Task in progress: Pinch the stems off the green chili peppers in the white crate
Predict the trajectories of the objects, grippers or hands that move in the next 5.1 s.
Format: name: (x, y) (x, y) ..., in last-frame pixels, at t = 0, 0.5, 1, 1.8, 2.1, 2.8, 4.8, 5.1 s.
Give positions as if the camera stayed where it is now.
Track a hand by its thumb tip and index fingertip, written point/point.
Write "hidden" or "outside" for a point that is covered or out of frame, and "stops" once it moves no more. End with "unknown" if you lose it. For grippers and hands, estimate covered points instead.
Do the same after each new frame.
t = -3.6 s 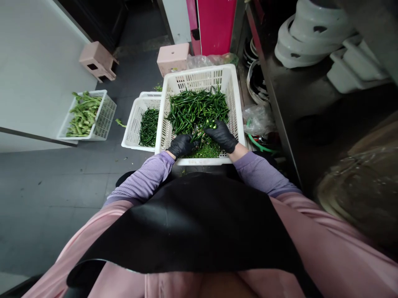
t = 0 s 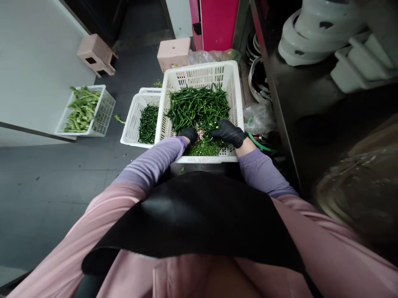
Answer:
bunch of green chili peppers: (215, 132) (218, 127) (214, 135) (211, 141) (211, 138) (205, 130) hidden hidden
left hand: (197, 138)/(195, 138) (205, 131)/(196, 133) (199, 130)/(193, 129) (199, 131)/(195, 130) unknown
right hand: (208, 134)/(210, 132) (207, 123)/(209, 118) (206, 125)/(205, 125) (199, 135)/(200, 132) (200, 131)/(204, 131) (199, 137)/(198, 133) (209, 134)/(216, 138) (207, 134)/(214, 138)

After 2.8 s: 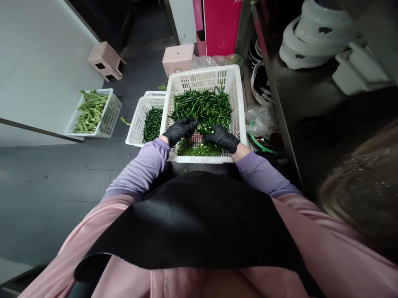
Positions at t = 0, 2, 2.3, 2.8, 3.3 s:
right hand: (201, 138)/(200, 134) (211, 135)/(217, 138) (209, 134)/(215, 138) (212, 135)/(219, 139) (192, 136)/(200, 143)

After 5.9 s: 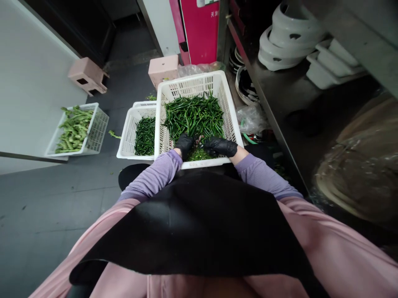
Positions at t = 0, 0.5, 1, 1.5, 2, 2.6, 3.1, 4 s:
bunch of green chili peppers: (192, 132) (197, 141) (200, 135) (198, 139) (194, 137) (196, 138) hidden hidden
left hand: (201, 135)/(198, 137) (209, 134)/(207, 138) (211, 140)/(209, 141) (211, 139)/(208, 141) (207, 137)/(202, 139) (207, 143)/(202, 142) unknown
right hand: (199, 143)/(207, 144) (203, 125)/(210, 129) (205, 136)/(210, 134) (201, 128)/(210, 133) (199, 134)/(208, 137) (202, 130)/(208, 133) (201, 128)/(210, 134) (205, 127)/(209, 131)

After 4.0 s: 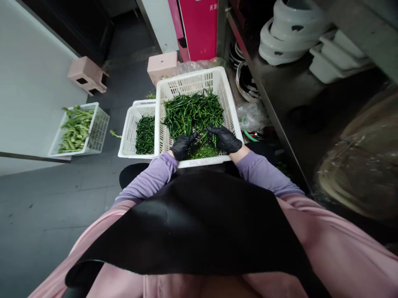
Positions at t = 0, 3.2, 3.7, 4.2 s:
bunch of green chili peppers: hidden (189, 145) (189, 137) (191, 141)
right hand: (204, 125)/(208, 129) (207, 121)/(205, 128) (199, 133)/(204, 132) (196, 136)/(201, 135)

